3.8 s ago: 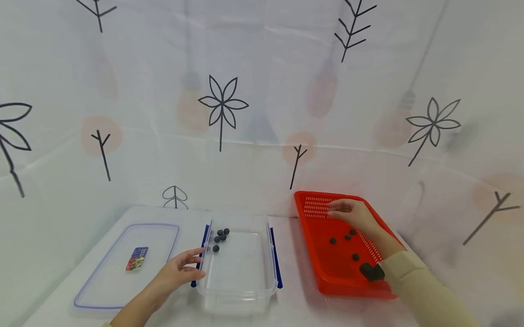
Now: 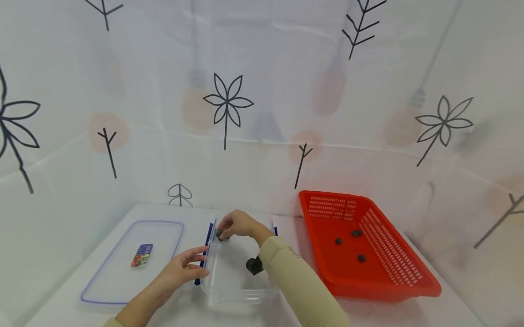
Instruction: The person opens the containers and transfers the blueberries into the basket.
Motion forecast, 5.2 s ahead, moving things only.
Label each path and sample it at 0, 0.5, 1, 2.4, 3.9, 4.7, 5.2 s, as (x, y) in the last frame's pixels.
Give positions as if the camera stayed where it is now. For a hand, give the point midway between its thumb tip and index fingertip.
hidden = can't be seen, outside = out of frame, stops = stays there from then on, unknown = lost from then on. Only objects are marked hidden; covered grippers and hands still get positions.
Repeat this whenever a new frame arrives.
blueberry: (219, 235) (233, 213) (269, 207) (348, 218) hidden hidden hidden
right hand: (226, 236) (241, 216) (276, 209) (356, 221) (325, 206) (271, 206) (246, 208)

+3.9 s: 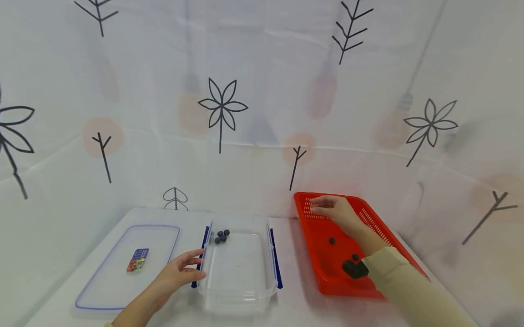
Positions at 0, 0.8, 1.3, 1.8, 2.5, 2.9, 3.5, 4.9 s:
blueberry: (224, 238) (224, 238) (224, 238) (224, 238) (223, 239) (223, 240) (221, 232) (296, 206)
right hand: (319, 206) (266, 206) (241, 209) (233, 219) (229, 236) (233, 243) (228, 232) (303, 211)

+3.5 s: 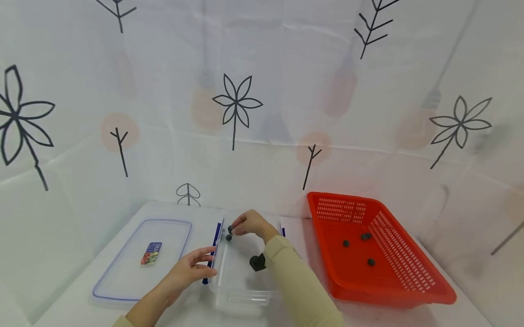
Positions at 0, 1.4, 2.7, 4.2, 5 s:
blueberry: (233, 232) (313, 210) (362, 244) stops
right hand: (240, 231) (318, 213) (382, 231) (315, 215) (272, 216)

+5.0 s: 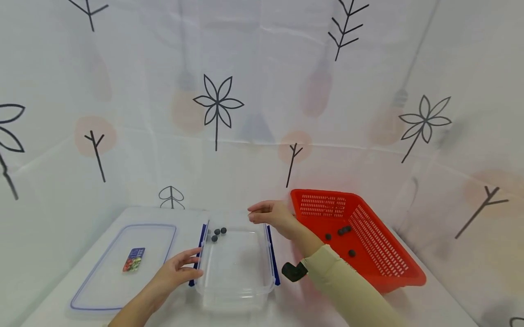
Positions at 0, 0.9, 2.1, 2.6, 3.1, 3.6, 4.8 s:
blueberry: (224, 230) (224, 230) (224, 230) (221, 238) (216, 219) (221, 203) (322, 213)
right hand: (256, 214) (235, 213) (233, 233) (230, 241) (223, 222) (230, 206) (330, 215)

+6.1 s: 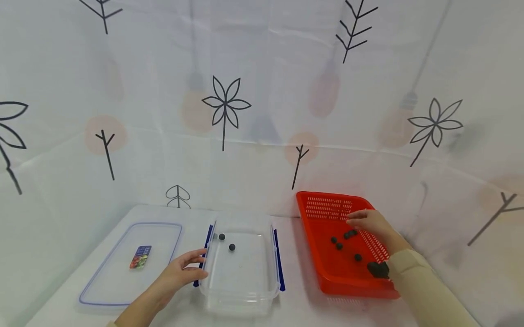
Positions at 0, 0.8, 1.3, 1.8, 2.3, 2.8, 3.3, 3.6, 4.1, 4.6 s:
blueberry: (232, 247) (232, 247) (232, 247) (232, 247) (232, 247) (225, 243) (220, 236) (229, 219) (271, 202) (308, 207)
right hand: (355, 221) (291, 211) (255, 216) (236, 221) (236, 240) (239, 250) (230, 242) (238, 225) (277, 206) (314, 211)

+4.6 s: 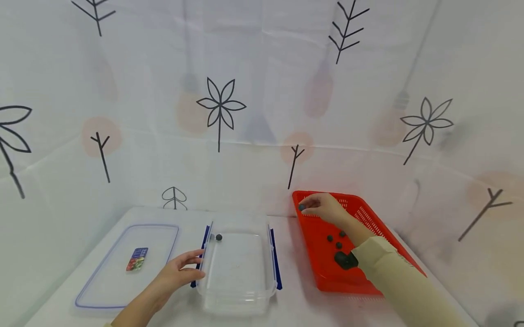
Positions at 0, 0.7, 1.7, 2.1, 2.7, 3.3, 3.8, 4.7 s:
blueberry: (302, 206) (332, 222) (309, 230) hidden hidden hidden hidden hidden
right hand: (309, 210) (340, 226) (323, 212) (297, 210) (253, 215) (226, 219) (225, 226) (224, 247)

